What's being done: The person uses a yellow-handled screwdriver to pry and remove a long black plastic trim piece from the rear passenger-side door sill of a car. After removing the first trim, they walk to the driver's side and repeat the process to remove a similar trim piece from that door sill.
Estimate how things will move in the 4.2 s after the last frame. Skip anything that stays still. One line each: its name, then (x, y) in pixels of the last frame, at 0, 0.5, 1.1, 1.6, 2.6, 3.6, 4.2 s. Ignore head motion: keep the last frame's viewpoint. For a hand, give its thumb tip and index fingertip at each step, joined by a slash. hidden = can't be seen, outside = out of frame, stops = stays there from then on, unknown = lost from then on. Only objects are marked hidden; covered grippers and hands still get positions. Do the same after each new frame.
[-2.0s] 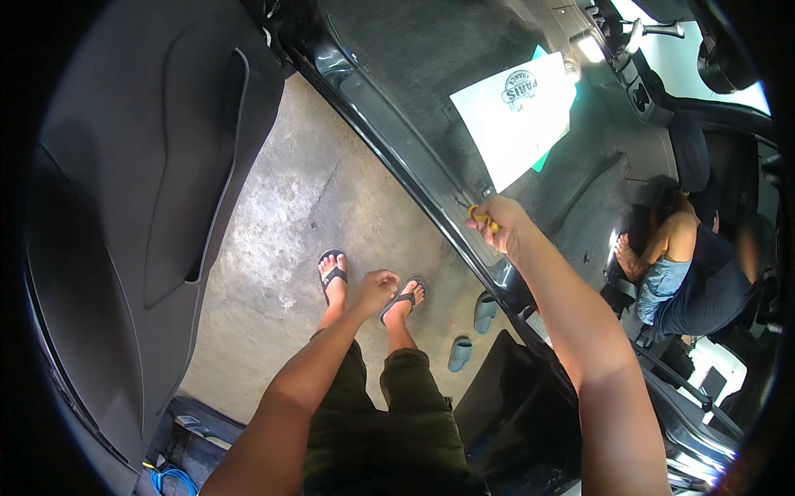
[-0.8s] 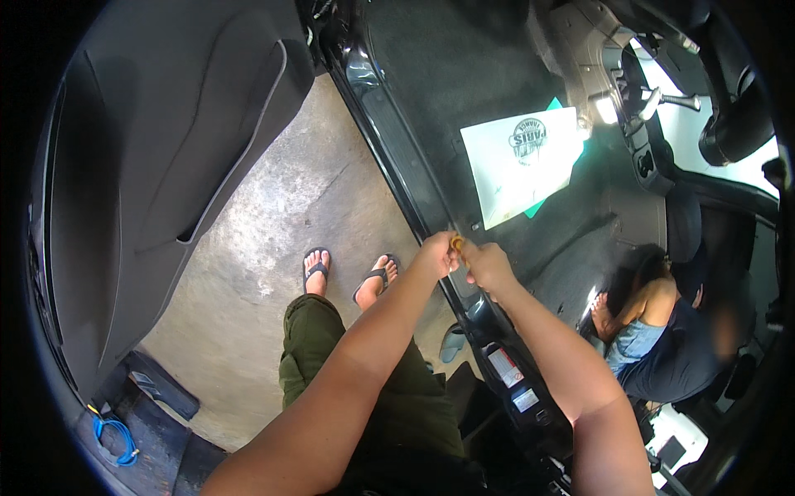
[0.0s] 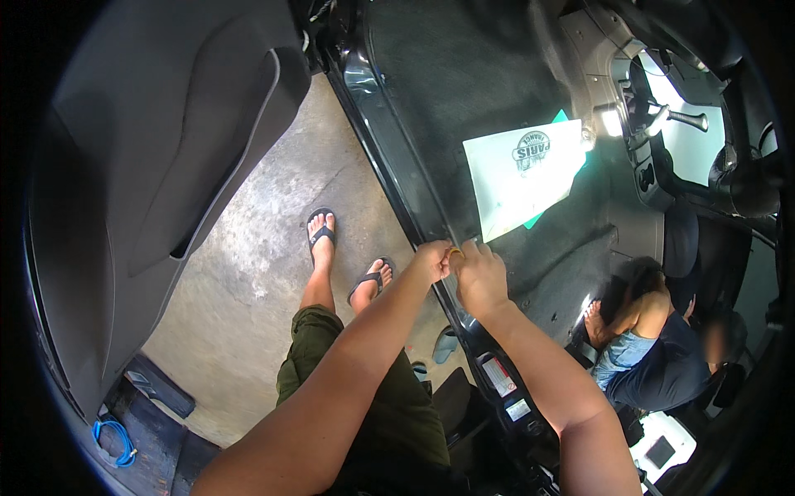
yellow-handled screwdriver: (455, 252) (444, 252) (446, 250) (444, 248) hidden (453, 260) (448, 271)
left hand: (450, 240)/(451, 247) (440, 241)/(444, 245) (438, 240)/(442, 245) (437, 239)/(440, 244) (433, 237)/(436, 245) (436, 244)/(437, 248) (402, 210)/(408, 216)
right hand: (455, 271)/(460, 261) (451, 270)/(450, 263) (450, 267)/(453, 254) (450, 277)/(450, 262) (451, 269)/(458, 247) (469, 278)/(464, 265) (461, 287)/(463, 271)

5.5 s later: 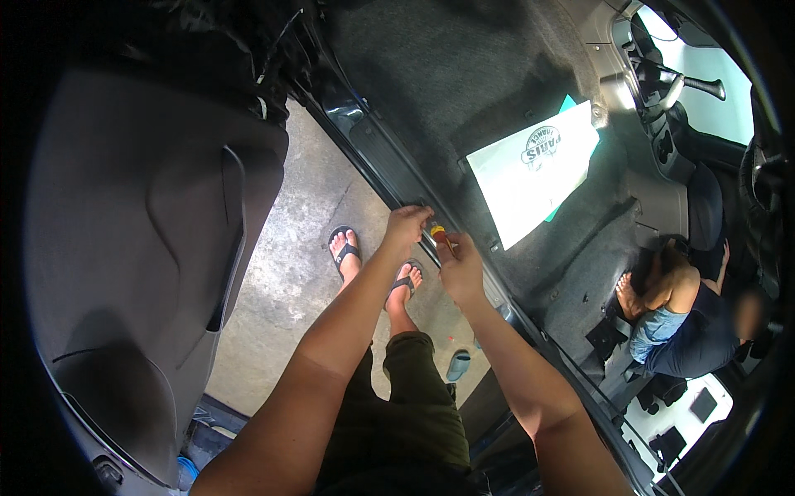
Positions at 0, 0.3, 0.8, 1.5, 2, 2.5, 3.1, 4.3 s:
yellow-handled screwdriver: (437, 232) (439, 235) (436, 214) (433, 203) (427, 204) (428, 203) (437, 205) (441, 212)
left hand: (429, 208)/(431, 215) (430, 207)/(431, 214) (423, 201)/(425, 207) (398, 258)/(409, 261) (410, 256)/(413, 257) (418, 244)/(420, 246) (414, 255)/(418, 257) (447, 226)/(427, 201)
right hand: (440, 242)/(444, 238) (445, 239)/(439, 241) (436, 208)/(431, 207) (442, 204)/(441, 199) (448, 226)/(441, 220) (426, 202)/(450, 204) (444, 208)/(456, 204) (450, 216)/(460, 211)

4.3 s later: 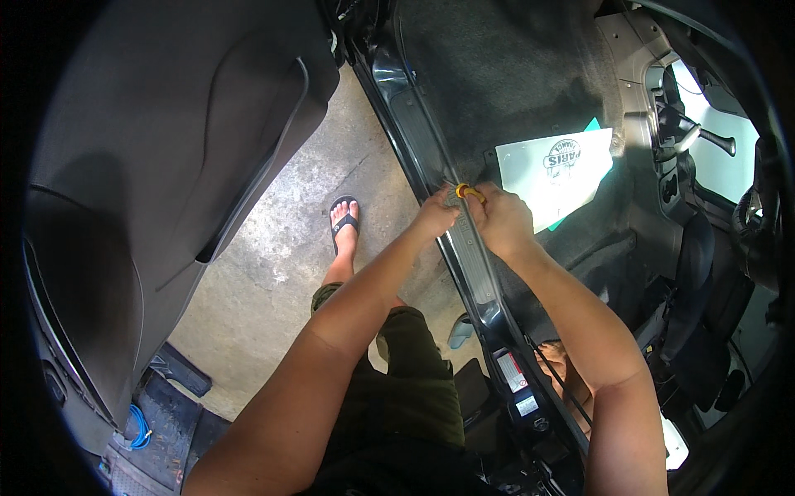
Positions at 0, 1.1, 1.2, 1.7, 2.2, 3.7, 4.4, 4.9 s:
yellow-handled screwdriver: (463, 191) (457, 182) (457, 186) (462, 181) (463, 183) (454, 186) (461, 181) (450, 178)
left hand: (459, 211)/(443, 185) (431, 239)/(429, 226) (425, 244)/(423, 232) (413, 249)/(413, 239) (411, 252)/(411, 244) (444, 186)/(444, 178) stops
right hand: (472, 196)/(480, 195) (463, 184)/(464, 189) (468, 190)/(469, 189) (477, 189)/(473, 174) (475, 185)/(483, 166) (469, 207)/(462, 181) (476, 192)/(473, 172) (473, 203)/(448, 183)

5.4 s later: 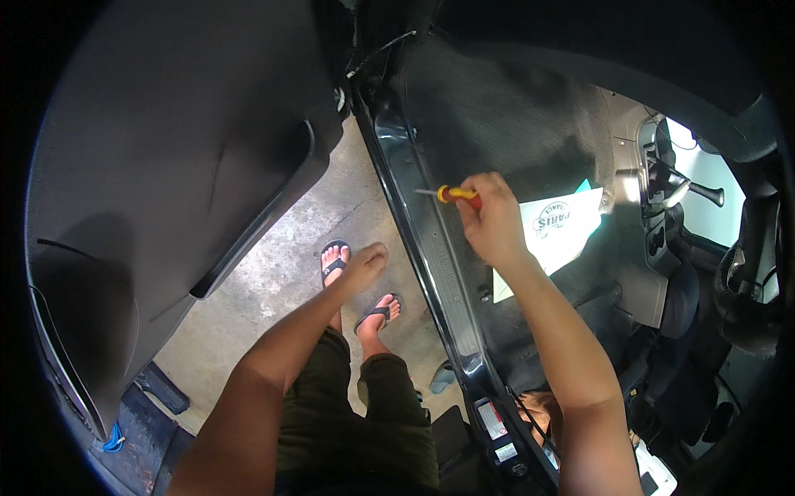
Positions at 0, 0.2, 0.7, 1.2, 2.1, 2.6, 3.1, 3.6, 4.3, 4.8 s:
yellow-handled screwdriver: (447, 193) (440, 164) (430, 159) (425, 176) (423, 156) (411, 154) (418, 157) (415, 156) (404, 157) (417, 152)
left hand: (386, 261)/(383, 261) (383, 296)/(387, 303) (371, 331)/(380, 336) (364, 327)/(374, 330) (363, 326)/(370, 329) (363, 322)/(373, 323) (361, 329)/(372, 330) (355, 332)/(366, 333) (355, 331)/(365, 333) (356, 326)/(366, 327)
right hand: (468, 204)/(466, 191) (455, 169)/(458, 159) (444, 162)/(448, 154) (445, 202)/(434, 181) (426, 144)/(423, 156) (436, 165)/(432, 157) (429, 156)/(426, 151) (423, 157)/(425, 146) (416, 145)/(409, 134) (427, 153)/(422, 128)

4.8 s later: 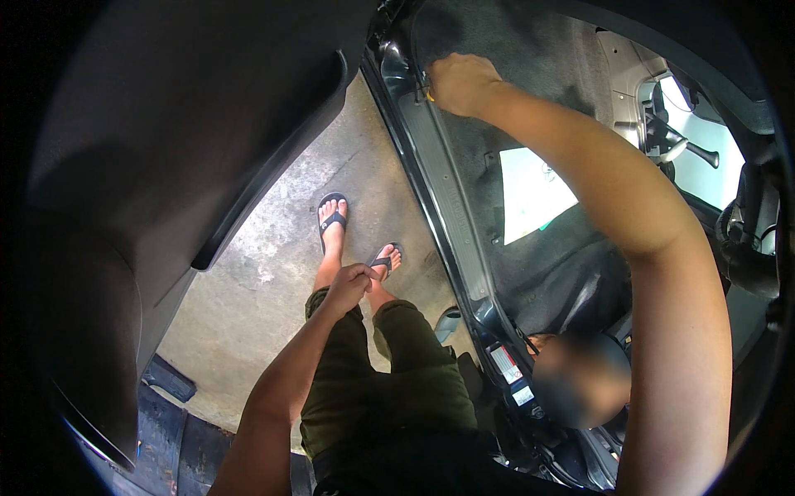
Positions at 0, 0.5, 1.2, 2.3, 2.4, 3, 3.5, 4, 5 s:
yellow-handled screwdriver: (430, 94) (432, 92) (431, 91) hidden hidden (448, 108) (503, 262) (476, 267) (517, 357)
long black plastic sill trim: (447, 196) (447, 196) (447, 196) (447, 196) (447, 196) (447, 196) (447, 196) (425, 195) (454, 295)
left hand: (367, 278)/(377, 278) (371, 278)/(380, 281) (406, 151)/(399, 145) (412, 110)/(406, 102) (411, 110)/(405, 103) (410, 110)/(401, 105) (370, 227)/(373, 234) (440, 288)/(433, 293) (440, 353)/(434, 356)
right hand: (441, 94)/(434, 71) (444, 87)/(437, 66) (429, 86)/(423, 68) (434, 93)/(430, 66) (436, 94)/(425, 68) (464, 112)/(450, 99) (491, 288)/(486, 274) (480, 278)/(481, 275) (489, 387)/(501, 368)

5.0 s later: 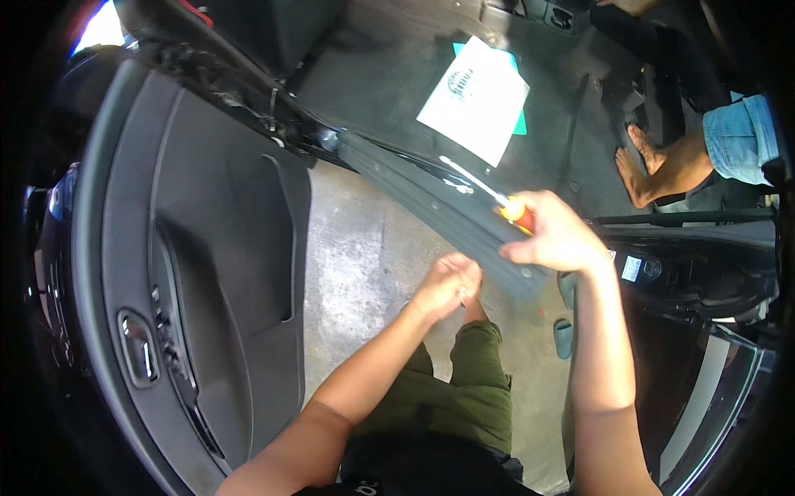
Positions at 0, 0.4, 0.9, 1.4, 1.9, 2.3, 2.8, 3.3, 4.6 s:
yellow-handled screwdriver: (508, 207) (524, 395) (476, 494) outside outside outside outside outside (687, 447)
long black plastic sill trim: (441, 213) (480, 363) (467, 469) outside outside outside outside (612, 486) (676, 427)
left hand: (471, 266)/(475, 274) (425, 400)/(436, 404) (435, 451)/(446, 454) (475, 463)/(473, 470) outside outside outside (592, 484)/(593, 482) (609, 434)/(605, 427)
right hand: (510, 253)/(510, 230) (513, 416)/(522, 407) outside outside outside outside outside outside (685, 452)/(679, 451)

